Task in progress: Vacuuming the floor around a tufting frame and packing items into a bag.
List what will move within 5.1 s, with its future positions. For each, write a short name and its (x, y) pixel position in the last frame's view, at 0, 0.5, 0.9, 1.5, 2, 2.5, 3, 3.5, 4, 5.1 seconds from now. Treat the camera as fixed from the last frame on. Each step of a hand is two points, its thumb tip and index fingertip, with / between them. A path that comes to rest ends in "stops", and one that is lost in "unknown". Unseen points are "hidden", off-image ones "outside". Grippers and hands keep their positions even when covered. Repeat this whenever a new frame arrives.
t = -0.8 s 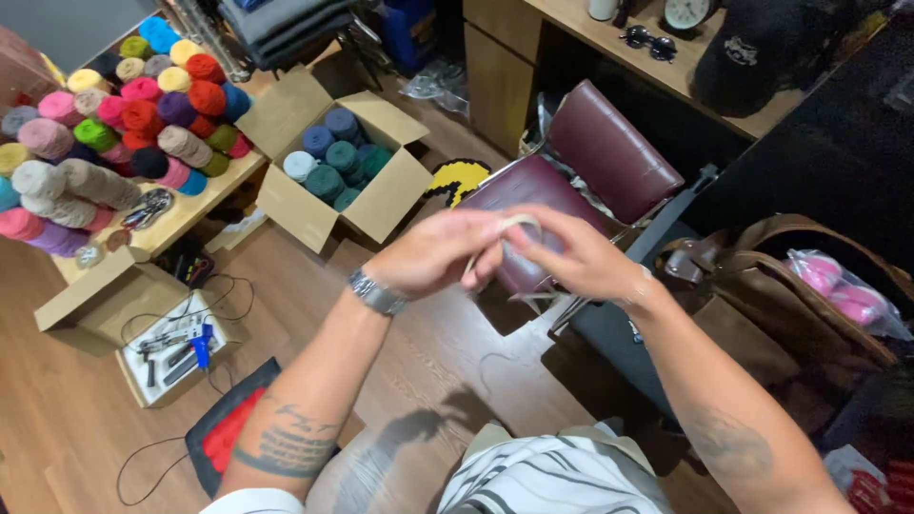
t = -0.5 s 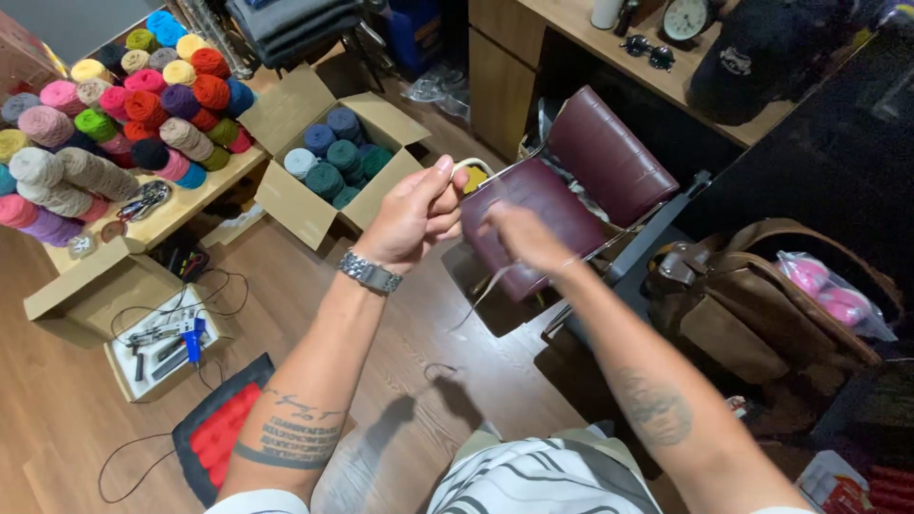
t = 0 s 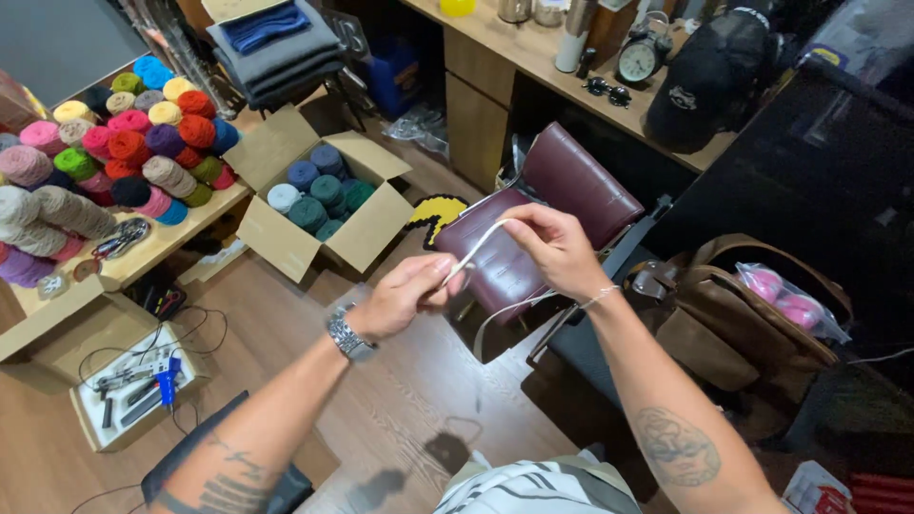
white charging cable: (486, 238) (478, 265) (488, 274) (494, 304) (499, 279) (518, 278) (529, 286) (495, 254) (530, 254) (561, 312)
left hand: (447, 264)/(442, 294) (463, 263)/(467, 285) (468, 270)/(470, 277) (488, 296)/(478, 315) (481, 244)/(485, 276) (495, 243)/(480, 278) (509, 241)/(510, 284) (487, 215)/(497, 250) (497, 237)/(513, 259) (545, 274)/(552, 295)
right hand: (502, 231)/(492, 233) (498, 249)/(487, 258) (498, 279)/(493, 277) (498, 311)/(492, 298) (522, 275)/(502, 268) (564, 261)/(550, 260) (540, 280)/(516, 278) (513, 329)/(504, 321) (559, 273)/(547, 271) (563, 302)/(560, 290)

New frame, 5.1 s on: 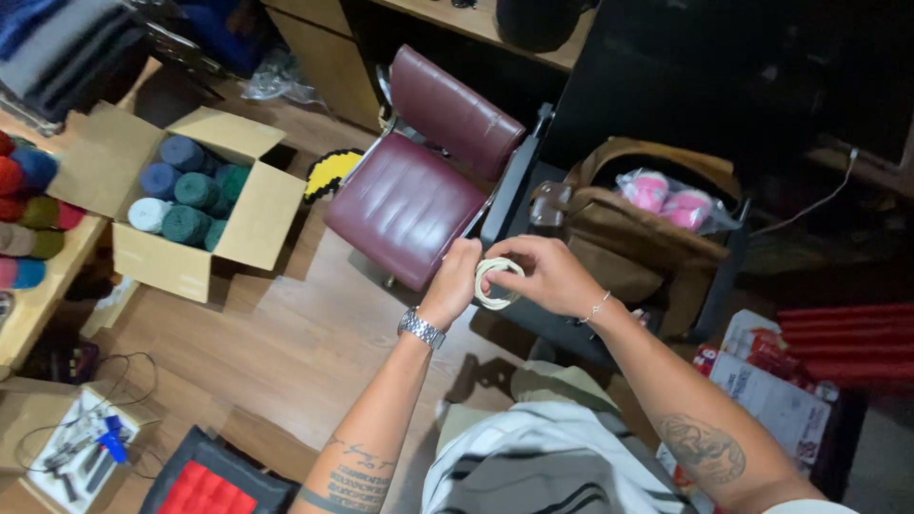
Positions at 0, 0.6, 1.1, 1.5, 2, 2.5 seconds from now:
white charging cable: (497, 283) (549, 236) (531, 245) (543, 259) hidden hidden
left hand: (473, 242)/(487, 261) (525, 271)/(520, 278) (555, 272)/(556, 268) (526, 257)/(521, 261) (531, 244)/(531, 246) (720, 315)/(715, 319)
right hand: (494, 278)/(488, 263) (555, 231)/(551, 220) (545, 243)/(534, 231) (561, 254)/(549, 250) (552, 221)/(544, 212) (779, 288)/(774, 283)

